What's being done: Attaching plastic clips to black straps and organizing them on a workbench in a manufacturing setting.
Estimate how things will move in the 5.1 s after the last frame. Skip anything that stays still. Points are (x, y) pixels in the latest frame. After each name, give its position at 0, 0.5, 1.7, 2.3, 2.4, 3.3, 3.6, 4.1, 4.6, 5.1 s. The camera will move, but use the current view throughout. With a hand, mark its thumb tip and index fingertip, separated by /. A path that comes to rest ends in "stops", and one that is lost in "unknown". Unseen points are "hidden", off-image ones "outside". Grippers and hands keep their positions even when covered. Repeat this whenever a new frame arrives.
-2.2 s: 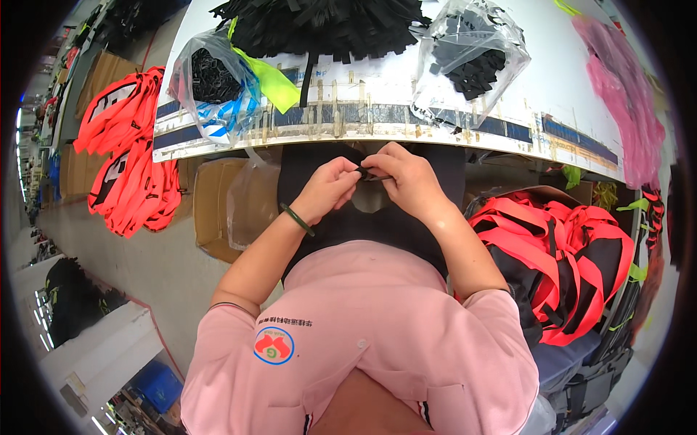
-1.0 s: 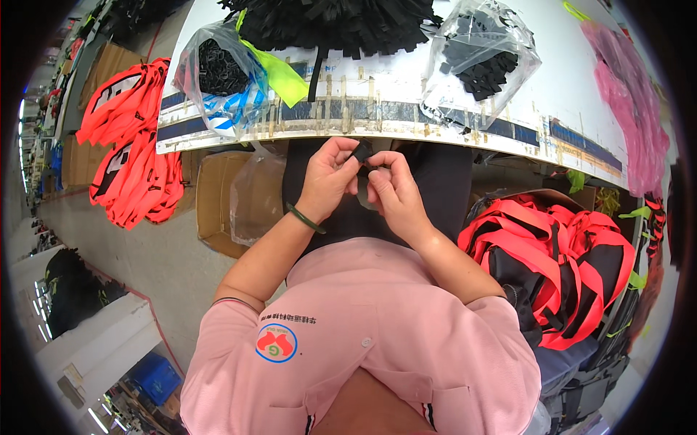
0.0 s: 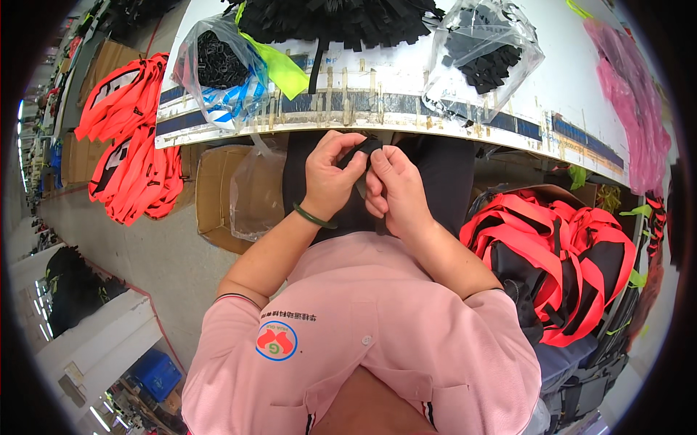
black webbing strap with buckle: (365, 152) (373, 189) (362, 176) (355, 184) (354, 185) (368, 172) (368, 168) (370, 184) (363, 186) (375, 165)
thin black pointed hand tool: hidden hidden (391, 156) (405, 141) (404, 143) (399, 143) (398, 140) (406, 138) (398, 131) (396, 135)
left hand: (363, 155)/(362, 145) (361, 198)/(365, 193) (363, 173)/(368, 171) (352, 170)/(371, 178) (350, 167)/(372, 179) (365, 184)/(375, 186) (363, 182)/(372, 183) (351, 154)/(390, 178) (361, 161)/(387, 176) (377, 178)/(383, 186)
right hand: (379, 153)/(376, 160) (386, 180)/(393, 190) (376, 166)/(386, 162) (385, 153)/(389, 156) (384, 154)/(387, 156) (380, 155)/(382, 157) (384, 144)/(381, 155) (392, 139)/(391, 156) (385, 136)/(385, 151) (388, 138)/(384, 152)

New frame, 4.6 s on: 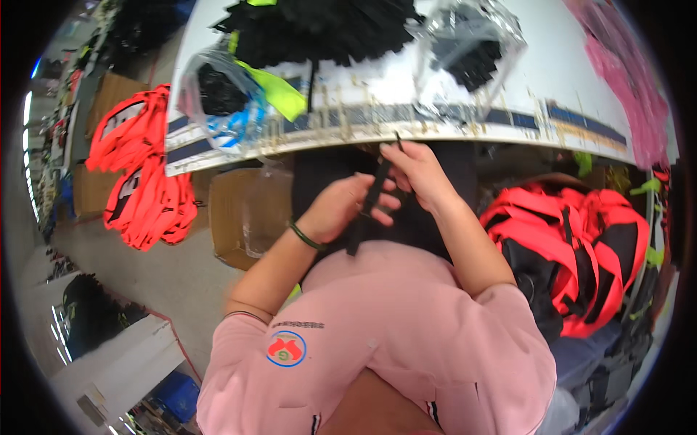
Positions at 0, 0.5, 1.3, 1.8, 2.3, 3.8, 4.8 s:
black webbing strap with buckle: (371, 198) (381, 177) (382, 178) (384, 177) (370, 193) (367, 210) (373, 203)
thin black pointed hand tool: (400, 144) (399, 147) (398, 161) (400, 160) (404, 145) (399, 155) (399, 159)
left hand: (368, 174)/(394, 186) (384, 189)/(391, 197) (380, 185)/(385, 201) (380, 184)/(385, 202) (348, 166)/(383, 184) (369, 192)/(384, 206) (381, 205)/(387, 209)
right hand: (388, 149)/(389, 163) (391, 151)/(389, 165) (385, 163)/(390, 175) (387, 163)/(390, 173) (388, 150)/(390, 161) (384, 157)/(387, 170) (383, 160)/(385, 172)

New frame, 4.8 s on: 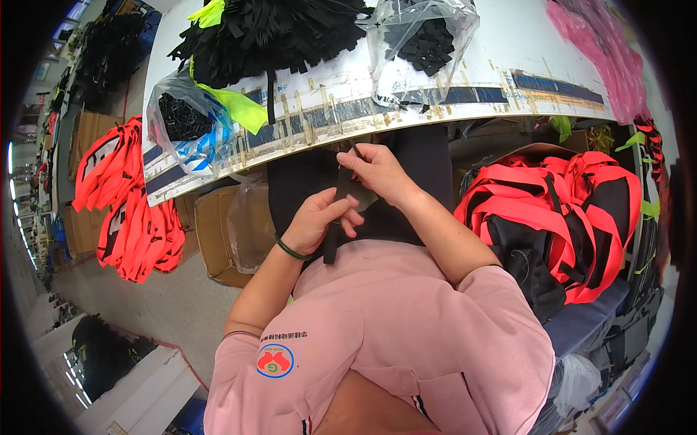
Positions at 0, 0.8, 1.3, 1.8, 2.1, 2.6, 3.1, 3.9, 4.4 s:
black webbing strap with buckle: (339, 201) (339, 194) (341, 207) (345, 207) (342, 199) (340, 207) (339, 205) (326, 212) (326, 203)
thin black pointed hand tool: (357, 152) (357, 153) (359, 145) (364, 144) (371, 138) (369, 139) (360, 147) hidden hidden
left hand: (346, 202)/(354, 205) (343, 192)/(355, 199) (321, 176)/(360, 191) (323, 177)/(361, 179) (342, 194)/(353, 187) (331, 192)/(352, 193) (336, 193)/(350, 201) (332, 199)/(339, 204) (328, 197)/(336, 202)
right hand: (341, 156)/(345, 168) (341, 156)/(347, 169) (345, 151)/(349, 163) (349, 150)/(354, 163) (355, 143)/(360, 156) (353, 144)/(357, 158) (347, 149)/(348, 159) (416, 72)/(420, 59) (414, 40)/(418, 36)

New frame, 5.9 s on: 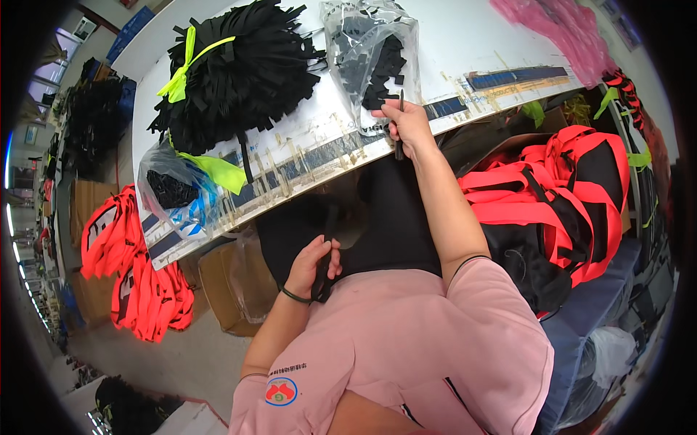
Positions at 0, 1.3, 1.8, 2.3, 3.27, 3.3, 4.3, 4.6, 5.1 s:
black webbing strap with buckle: (327, 248) (286, 211) (287, 209) (289, 209) (301, 214) (298, 213) (297, 217) (297, 222) (298, 245)
thin black pointed hand tool: (400, 122) (331, 194) (331, 196) (335, 204) (331, 206) (328, 205) (326, 204) (325, 213) (323, 235)
small black elastic loop: (381, 108) (307, 204) (308, 204) (311, 208) (321, 208) (319, 206) (314, 211) (312, 223) (313, 245)
left hand: (327, 243)/(335, 246) (303, 212)/(303, 209) (302, 211)/(308, 210) (304, 214)/(312, 213) (316, 215)/(319, 218) (315, 215)/(319, 218) (314, 221)/(320, 225) (302, 230)/(318, 234) (309, 254)/(321, 254)
right hand: (383, 106)/(382, 105) (314, 209)/(317, 206) (313, 213)/(312, 203) (314, 216)/(312, 209) (324, 211)/(318, 207) (323, 210)/(317, 207) (315, 212)/(316, 217) (314, 220)/(316, 226) (314, 241)/(317, 246)

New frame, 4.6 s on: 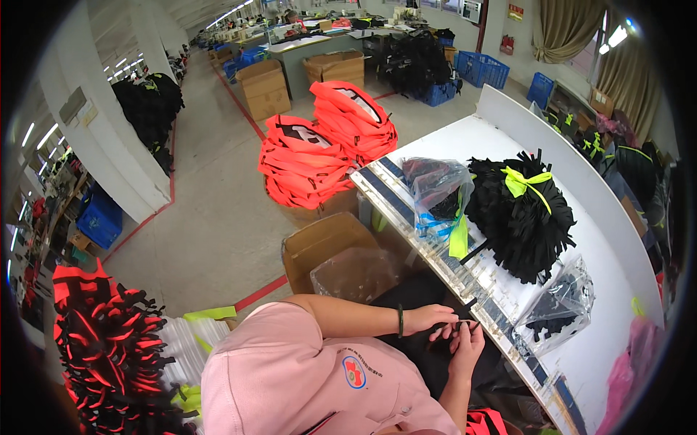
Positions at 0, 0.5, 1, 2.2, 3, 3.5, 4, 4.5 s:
black webbing strap with buckle: (460, 312) (446, 318) (440, 323) (418, 308) (441, 304) (439, 303) (438, 307) (438, 313)
thin black pointed hand tool: (474, 330) (460, 334) (447, 337) (459, 339) (464, 337) (461, 335) (457, 338) (526, 343)
small black elastic loop: (463, 323) (449, 329) (437, 332) hidden hidden hidden hidden hidden
left hand: (456, 318)/(452, 329) (442, 328)/(440, 337) (429, 333)/(425, 341) (424, 283)/(438, 311) (445, 292)/(455, 302) (442, 291)/(457, 299) (442, 293)/(455, 305) (443, 309)/(449, 315)
right hand: (466, 324)/(461, 326) (453, 329)/(449, 332) (438, 335)/(436, 338) (449, 332)/(448, 337) (456, 330)/(454, 332) (453, 330)/(451, 332) (450, 331)/(448, 334) (523, 332)/(519, 334)

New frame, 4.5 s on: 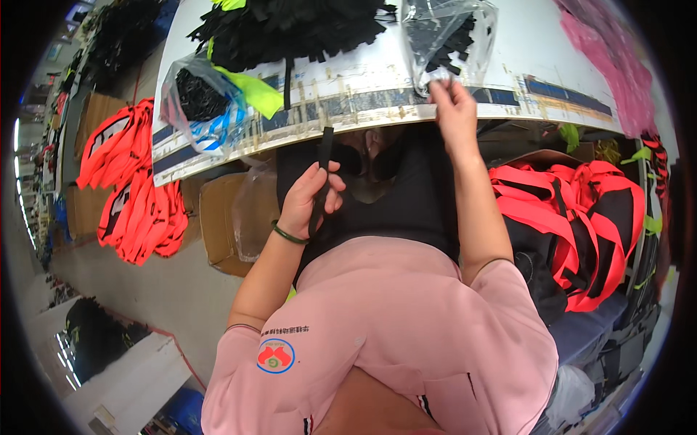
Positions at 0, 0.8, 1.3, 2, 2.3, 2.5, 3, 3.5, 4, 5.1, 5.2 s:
black webbing strap with buckle: (322, 179) (375, 147) (390, 137) (402, 136) (402, 138) (397, 146) (393, 147) (397, 144) (395, 151) (393, 159) (391, 161)
thin black pointed hand tool: (450, 91) (439, 76) (464, 88) (475, 100) (477, 99) (485, 98) (482, 101) (479, 100) (473, 103) (447, 103) (440, 104)
left hand: (320, 171)/(334, 167) (358, 180)/(370, 182) (341, 171)/(363, 172) (358, 194)/(361, 174) (359, 193)/(354, 176) (350, 184)/(342, 177) (341, 183)/(334, 177) (345, 184)/(356, 183) (349, 190)/(360, 187) (358, 207)/(361, 210) (360, 209)/(362, 212)
right hand: (433, 86)/(431, 90) (417, 72)/(413, 81) (450, 59)/(443, 68) (464, 69)/(459, 79) (468, 74)/(460, 81) (476, 80)/(465, 84) (482, 87)/(466, 86) (470, 82)/(460, 88) (462, 85)/(457, 96) (426, 96)/(427, 103) (422, 100)/(421, 106)

